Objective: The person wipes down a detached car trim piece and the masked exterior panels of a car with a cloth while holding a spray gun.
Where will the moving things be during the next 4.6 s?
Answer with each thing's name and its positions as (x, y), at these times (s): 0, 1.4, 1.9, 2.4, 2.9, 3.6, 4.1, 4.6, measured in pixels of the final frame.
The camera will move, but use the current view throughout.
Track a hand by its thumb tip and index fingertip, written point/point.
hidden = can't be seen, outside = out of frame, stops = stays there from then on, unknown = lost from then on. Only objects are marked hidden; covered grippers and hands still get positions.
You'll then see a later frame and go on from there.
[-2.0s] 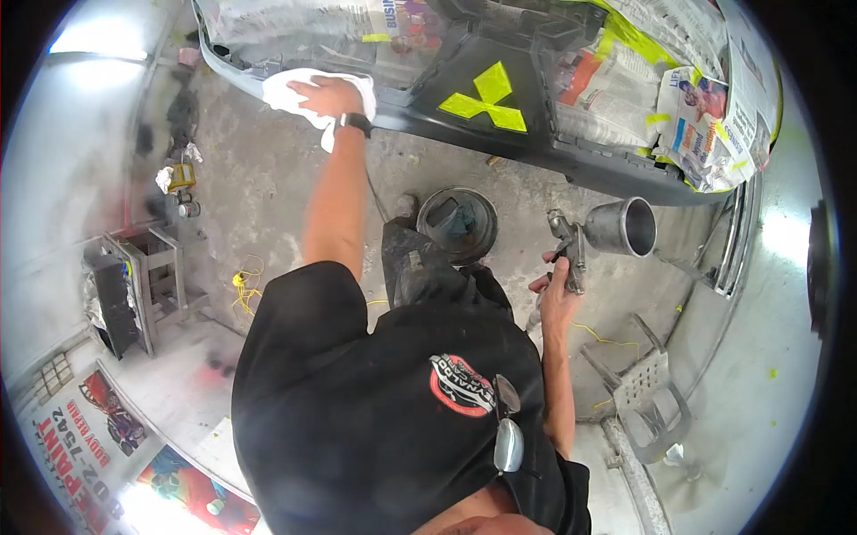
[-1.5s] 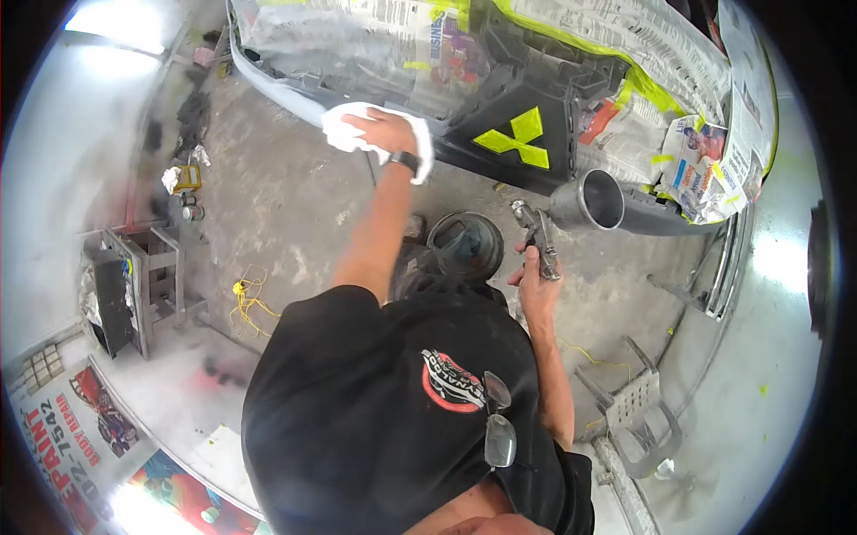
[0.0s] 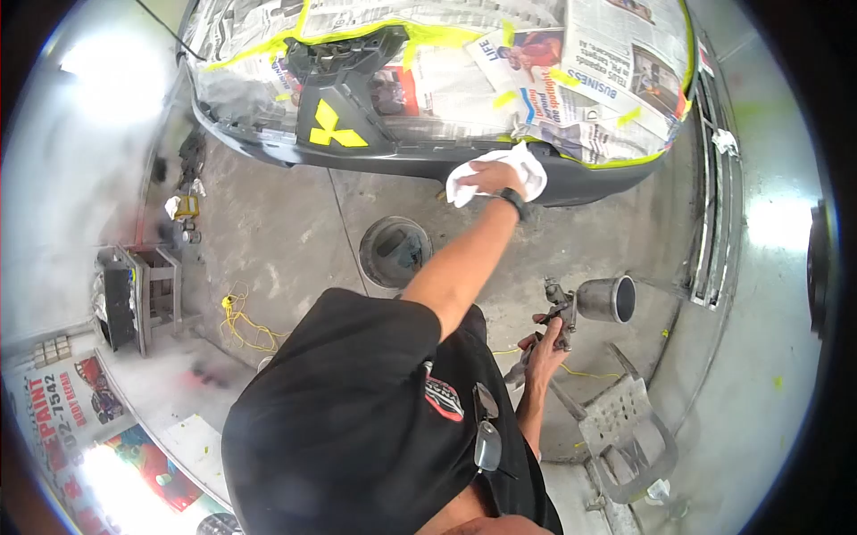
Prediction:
white cloth: (498, 173) (456, 179) (579, 185) (625, 192) (563, 205) (519, 195) (632, 194) (612, 201)
metal spray gun with cup: (576, 302) (552, 230) (623, 219) (643, 236) (603, 257) (593, 249) (605, 267) (596, 300)
left hand: (468, 165)/(454, 182) (446, 197)/(465, 194) (574, 199)/(588, 196) (621, 195)/(628, 193) (558, 214)/(562, 209) (507, 197)/(511, 198) (642, 192)/(647, 192) (610, 202)/(620, 195)
right hand: (559, 318)/(550, 312) (543, 245)/(518, 252) (611, 230)/(591, 231) (641, 244)/(621, 235) (594, 258)/(574, 259) (588, 251)/(566, 252) (598, 269)/(583, 269) (586, 302)/(572, 300)

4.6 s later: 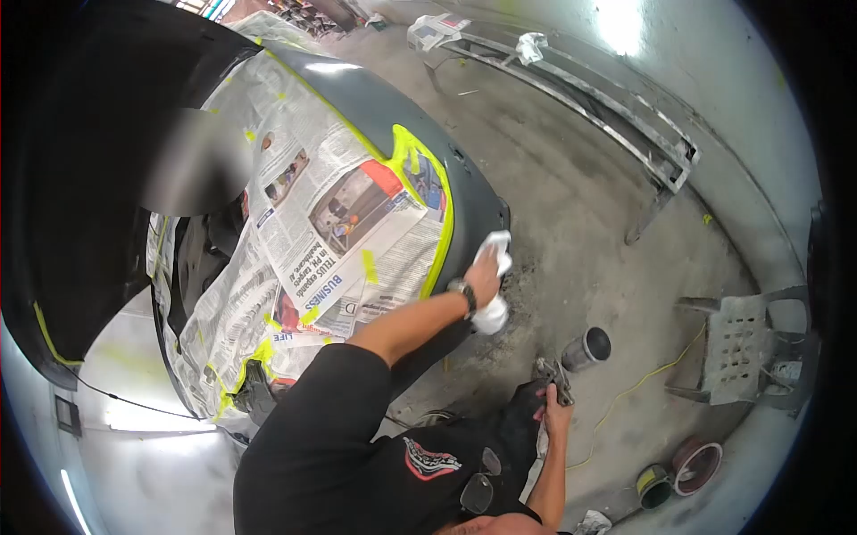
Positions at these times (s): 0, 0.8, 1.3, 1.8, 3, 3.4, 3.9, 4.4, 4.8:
white cloth: (494, 278) (421, 491) (435, 526) outside hidden outside (318, 530) hidden hidden
metal spray gun with cup: (565, 366) (488, 416) (415, 424) (435, 444) (287, 488) (257, 471) (233, 463) (199, 458) (209, 466)
left hand: (492, 283)/(496, 262) (420, 493)/(421, 488) outside outside outside outside (317, 534)/outside unknown
right hand: (551, 383)/(542, 391) (480, 430)/(485, 417) (416, 442)/(423, 435) (430, 455)/(436, 448) (287, 495)/(296, 493) (258, 479)/(267, 478) (233, 470)/(242, 469) (198, 460)/(206, 458) (209, 470)/(216, 468)

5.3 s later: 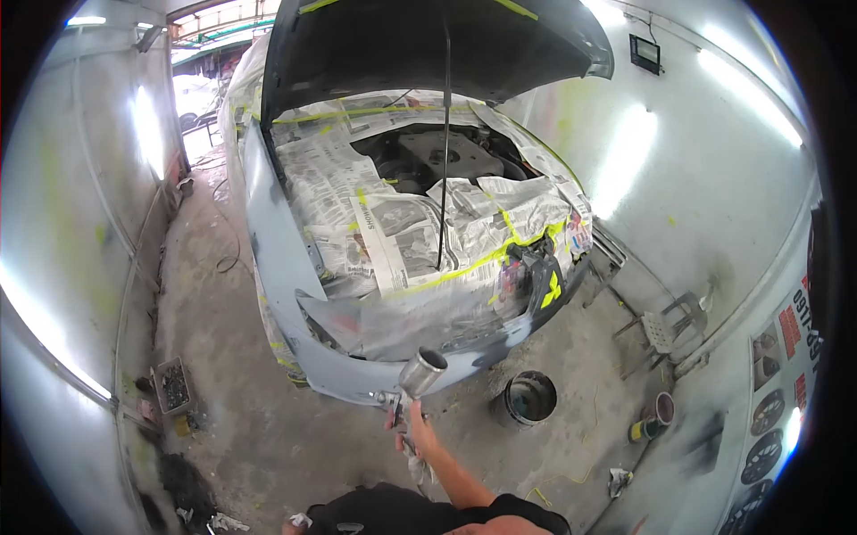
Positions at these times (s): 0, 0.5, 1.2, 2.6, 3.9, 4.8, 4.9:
white cloth: hidden hidden (298, 512) (442, 355) (452, 371) hidden hidden
metal spray gun with cup: (407, 392) (474, 368) (500, 362) (505, 403) (505, 433) (416, 391) (403, 393)
right hand: (418, 402)/(390, 416) (487, 376)/(459, 385) (488, 365)/(481, 378) (494, 414)/(487, 428) (495, 440)/(483, 452) (406, 403)/(400, 421) (399, 405)/(395, 425)

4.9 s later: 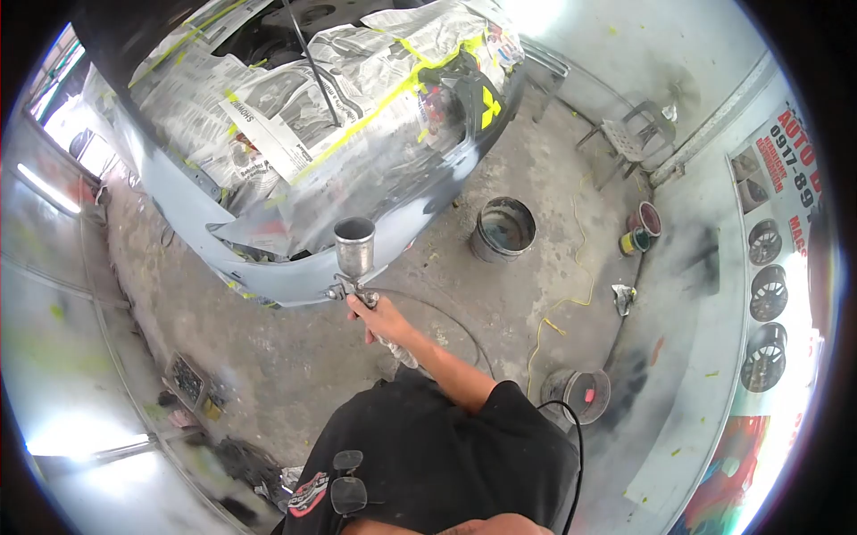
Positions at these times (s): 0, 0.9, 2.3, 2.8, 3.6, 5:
white cloth: hidden hidden (300, 372) (254, 304) (298, 301) (325, 294)
metal spray gun with cup: (351, 280) (427, 270) (357, 294) (406, 308) (422, 316) (444, 322)
left hand: (324, 434)/(319, 428) (337, 439)/(332, 434) (283, 368)/(285, 367) (254, 293)/(249, 297) (289, 296)/(290, 295) (315, 316)/(315, 312)
right hand: (351, 296)/(359, 318) (411, 284)/(412, 292) (356, 318)/(360, 319) (407, 331)/(404, 328) (417, 337)/(419, 338) (430, 333)/(425, 342)

